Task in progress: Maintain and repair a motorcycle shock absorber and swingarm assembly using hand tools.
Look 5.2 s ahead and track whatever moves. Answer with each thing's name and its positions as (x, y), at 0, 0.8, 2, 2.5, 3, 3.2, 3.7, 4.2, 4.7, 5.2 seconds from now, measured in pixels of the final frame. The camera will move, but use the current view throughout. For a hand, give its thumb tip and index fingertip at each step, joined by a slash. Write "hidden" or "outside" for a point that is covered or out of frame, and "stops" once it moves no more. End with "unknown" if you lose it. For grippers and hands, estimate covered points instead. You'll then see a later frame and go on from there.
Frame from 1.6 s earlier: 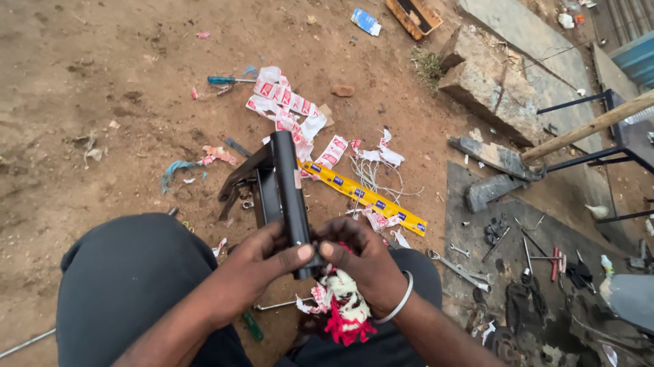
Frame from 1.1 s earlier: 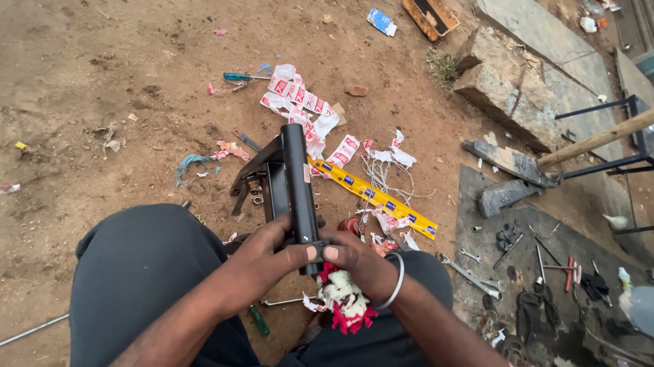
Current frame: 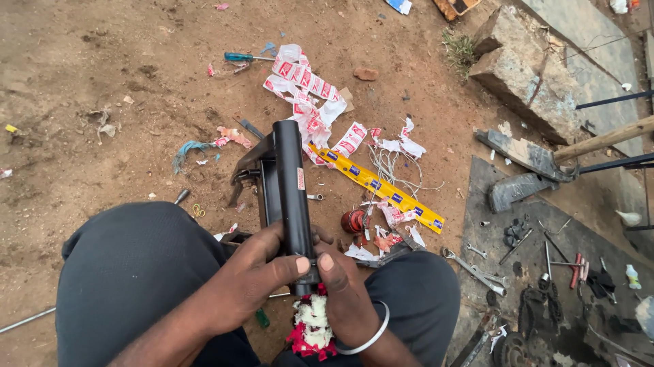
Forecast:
black metal swingarm: (284, 194) (286, 186) (288, 176) (285, 180) (270, 165) stops
red and white rag: (312, 324) (327, 309) (357, 272) (355, 246) (360, 282) (349, 280) (341, 278) (389, 259) (354, 248) (369, 235)
black rubber chain slider: (310, 273) (314, 255) (313, 246) (312, 248) (301, 231) (295, 235) (299, 237) (329, 241) (317, 224) (322, 211)
left hand: (304, 262)/(322, 239) (305, 249)/(311, 225) (309, 244)/(318, 223) (304, 247)/(312, 219) (266, 181)/(257, 155) (277, 191)/(271, 166) (284, 202)/(277, 165) (298, 206)/(286, 170) (292, 211)/(279, 163) (282, 204)/(269, 170)
right hand: (330, 256)/(290, 258) (336, 248)/(305, 230) (322, 261)/(321, 228) (324, 263)/(318, 221) (322, 248)/(328, 216) (315, 256)/(315, 234) (313, 258)/(315, 243) (359, 252)/(368, 226) (340, 250)/(340, 208) (354, 217)/(347, 199)

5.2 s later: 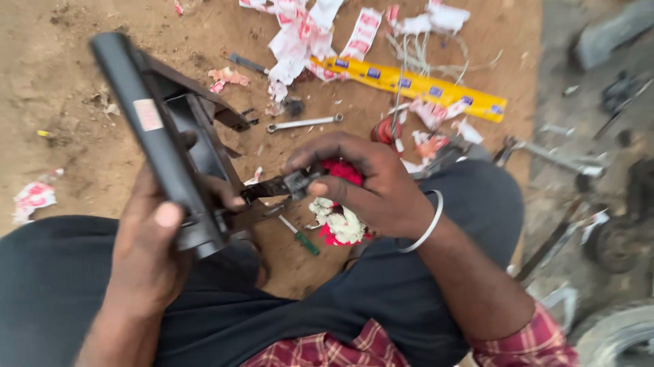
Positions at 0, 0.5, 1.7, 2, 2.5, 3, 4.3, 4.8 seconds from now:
black metal swingarm: (179, 143) (178, 153) (178, 143) (194, 146) (223, 132) (237, 119) (216, 123) (197, 131)
red and white rag: (340, 209) (361, 213) (367, 204) (360, 211) (337, 225) (335, 227) (326, 226) (302, 247)
black rubber chain slider: (266, 190) (281, 195) (283, 188) (284, 191) (272, 204) (271, 198) (267, 198) (263, 211)
left hand: (179, 208)/(197, 142) (154, 198)/(179, 140) (181, 237)/(181, 200) (269, 254)/(246, 232) (278, 230)/(257, 203) (285, 221)/(268, 194) (278, 230)/(200, 158) (253, 236)/(236, 191)
right hand: (313, 190)/(303, 164) (328, 198)/(318, 175) (349, 172)/(340, 153) (334, 178)/(317, 160) (308, 198)/(303, 175) (313, 185)/(302, 168) (304, 209)/(299, 168) (284, 223)/(285, 180)

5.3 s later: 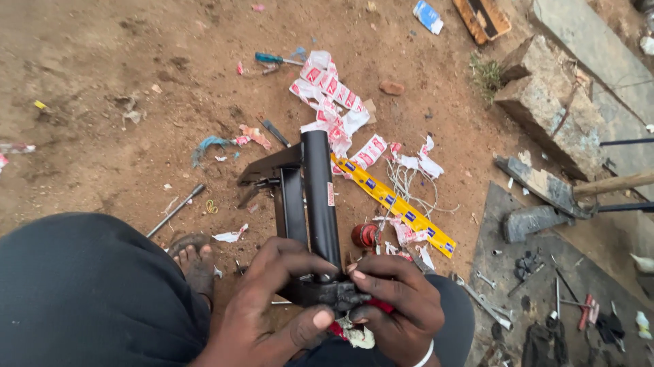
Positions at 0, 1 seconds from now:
black metal swingarm: (309, 204) (291, 211)
red and white rag: (358, 326) (340, 331)
left hand: (330, 322)/(321, 265) (312, 291)/(327, 262)
right hand: (350, 317)/(359, 274) (328, 301)/(339, 281)

